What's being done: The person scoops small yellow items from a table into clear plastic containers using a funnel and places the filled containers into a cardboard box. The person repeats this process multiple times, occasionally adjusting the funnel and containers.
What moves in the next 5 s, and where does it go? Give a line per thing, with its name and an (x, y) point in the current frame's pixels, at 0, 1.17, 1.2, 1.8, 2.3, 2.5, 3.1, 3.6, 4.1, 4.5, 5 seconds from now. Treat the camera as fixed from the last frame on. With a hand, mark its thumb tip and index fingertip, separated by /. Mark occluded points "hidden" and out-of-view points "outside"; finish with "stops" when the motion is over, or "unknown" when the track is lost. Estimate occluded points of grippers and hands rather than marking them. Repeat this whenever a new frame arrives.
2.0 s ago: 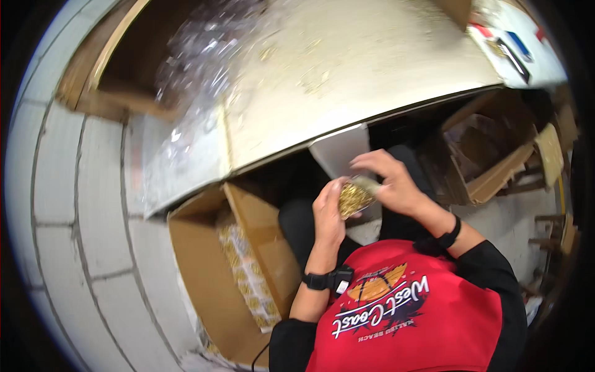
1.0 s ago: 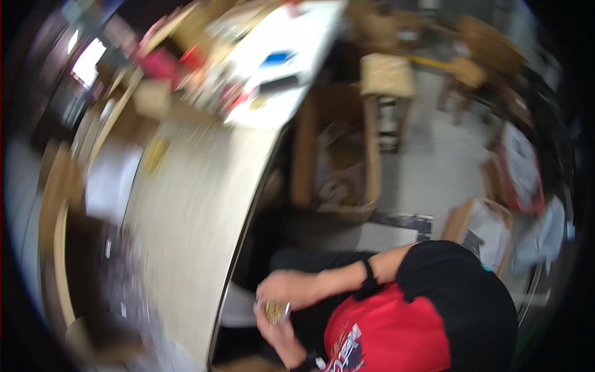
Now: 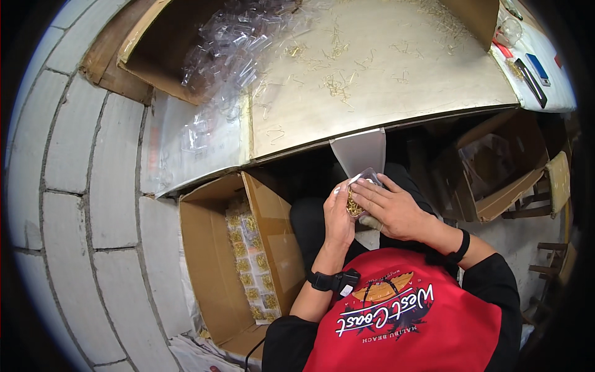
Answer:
clear plastic container of gold clips: (363, 193) hidden hidden (333, 182) (227, 221) (222, 244) (293, 314) (315, 315) (312, 318) stops
left hand: (340, 186)/(354, 180) (325, 183)/(358, 169) (326, 182)/(358, 169) (310, 166)/(330, 168) (210, 212)/(224, 208) (212, 240)/(216, 235) (282, 311)/(286, 308) (308, 319)/(309, 321) (304, 325)/(305, 325) (304, 325)/(304, 326) (303, 320)/(303, 317)
right hand: (364, 221)/(356, 194) (330, 194)/(326, 157) (329, 193)/(327, 159) (391, 151)/(385, 138) (389, 161)/(382, 155) (388, 155)/(379, 148) (377, 158)/(370, 149) (377, 165)/(372, 159) (372, 177)/(365, 170) (371, 179)/(363, 173) (367, 185)/(362, 176)

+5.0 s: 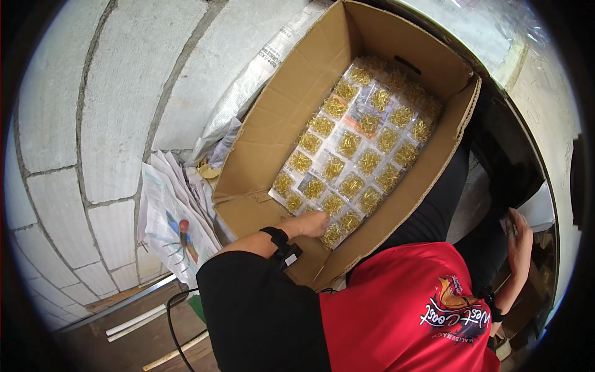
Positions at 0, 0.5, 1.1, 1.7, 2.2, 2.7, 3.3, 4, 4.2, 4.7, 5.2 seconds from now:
newspaper sheet: hidden hidden hidden hidden hidden hidden (370, 356) (370, 356) (368, 358) (365, 371) (362, 370)
left hand: (319, 233)/(321, 229) (322, 227)/(329, 225) (325, 229)/(328, 229) (317, 212)/(315, 210) (311, 235)/(318, 238) (317, 240)/(319, 241) (456, 191)/(446, 182) (498, 356)/(502, 340) (498, 350)/(503, 330) (507, 318)/(510, 294) (498, 329)/(498, 308)
right hand: (511, 223)/(512, 210) (510, 224)/(511, 210) (509, 225)/(511, 210) (509, 225)/(510, 211) (512, 232)/(514, 220) (512, 230)/(514, 217) (500, 271)/(504, 270) (361, 311)/(360, 309) (374, 312)/(374, 311) (386, 334)/(383, 340) (370, 340)/(366, 341)

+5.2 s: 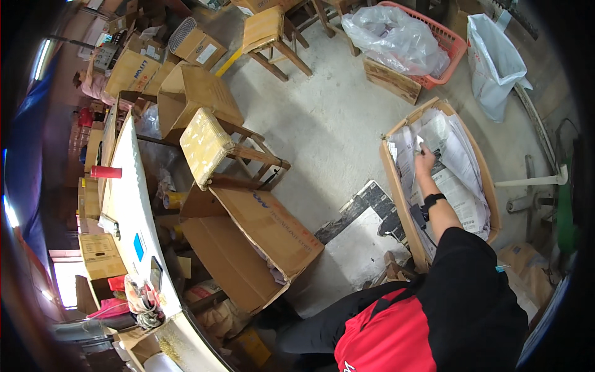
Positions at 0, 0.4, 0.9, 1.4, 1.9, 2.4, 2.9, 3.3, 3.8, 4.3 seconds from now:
newspaper sheet: (439, 172) (433, 181) outside outside outside outside outside outside outside outside
left hand: outside (277, 356)/(283, 347) (275, 330)/(253, 322) outside outside outside outside (443, 367)/(449, 364) outside outside
right hand: (415, 152)/(419, 144) (418, 151)/(417, 146) (296, 350)/(291, 346) (300, 341)/(286, 338) (213, 363)/(192, 350) outside outside outside outside outside

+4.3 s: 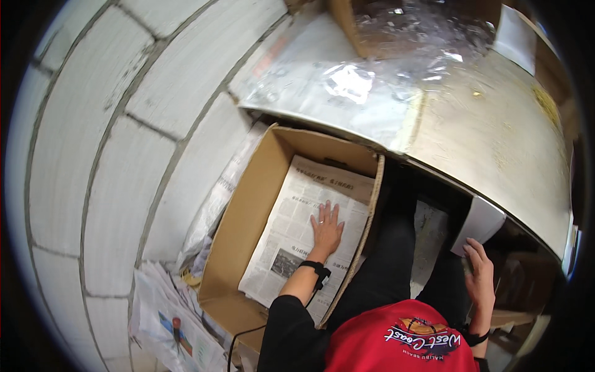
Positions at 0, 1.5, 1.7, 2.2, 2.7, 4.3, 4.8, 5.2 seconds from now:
clear plastic container of gold clips: hidden hidden (475, 132) (406, 229) (435, 260) (423, 262) stops
left hand: (341, 224)/(334, 206) (424, 139)/(421, 136) (478, 139)/(473, 133) (396, 227)/(395, 220) (438, 235)/(444, 244) (426, 249)/(428, 251) stops
right hand: (467, 263)/(466, 247) (539, 171)/(546, 168) (500, 148)/(507, 136) (504, 150)/(500, 136) (471, 175)/(477, 158) (482, 145)/(479, 133) (440, 108)/(433, 95) (437, 142)/(426, 128)

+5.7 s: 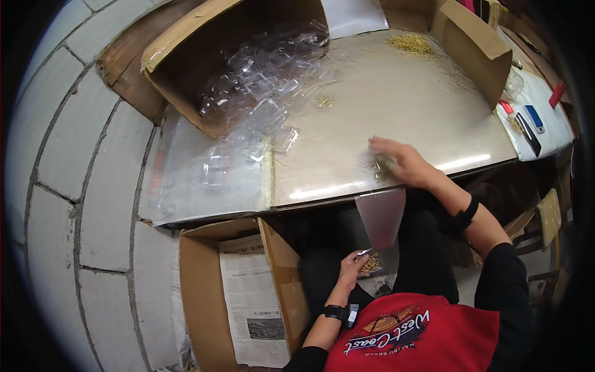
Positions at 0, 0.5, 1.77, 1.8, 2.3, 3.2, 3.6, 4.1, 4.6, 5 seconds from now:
clear plastic container of gold clips: (369, 264) (381, 257) (381, 254) (381, 253) (371, 255) (344, 263) (341, 260) (361, 264) (385, 254) (382, 258)
left hand: (368, 256)/(369, 252) (366, 238)/(379, 242) (367, 240)/(375, 240) (366, 240)/(374, 240) (364, 241)/(367, 236) (336, 254)/(341, 252) (334, 254)/(338, 252) (347, 250)/(360, 254) (373, 238)/(383, 240) (369, 242)/(382, 247)
right hand: (381, 161)/(372, 147) (378, 208)/(369, 191) (399, 263)/(396, 247) (401, 262)/(399, 244) (387, 270)/(376, 253) (402, 119)/(397, 113) (428, 113)/(429, 114) (424, 161)/(420, 141) (404, 187)/(400, 169) (417, 248)/(406, 237)

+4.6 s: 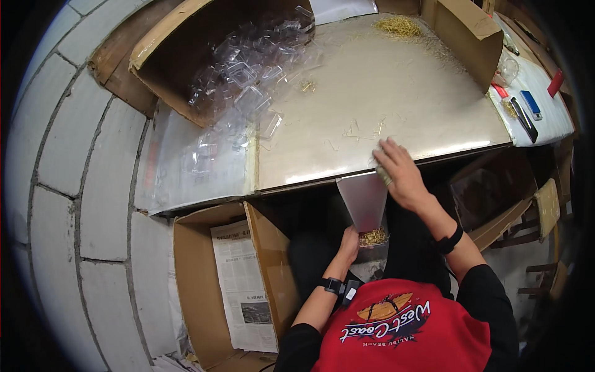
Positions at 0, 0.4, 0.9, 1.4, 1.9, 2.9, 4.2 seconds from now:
clear plastic container of gold clips: (373, 238) (370, 242) (352, 243) (352, 234) (356, 235) (260, 233) hidden
left hand: (360, 222)/(371, 224) (355, 225)/(369, 231) (351, 230)/(356, 226) (335, 221)/(347, 220) (334, 222)/(352, 221) (249, 236)/(251, 232) (291, 164)/(287, 157)
right hand: (385, 169)/(380, 151) (402, 231)/(389, 220) (371, 256)/(358, 240) (380, 231)/(373, 230) (373, 230)/(373, 229) (400, 200)/(397, 199) (446, 70)/(446, 54)

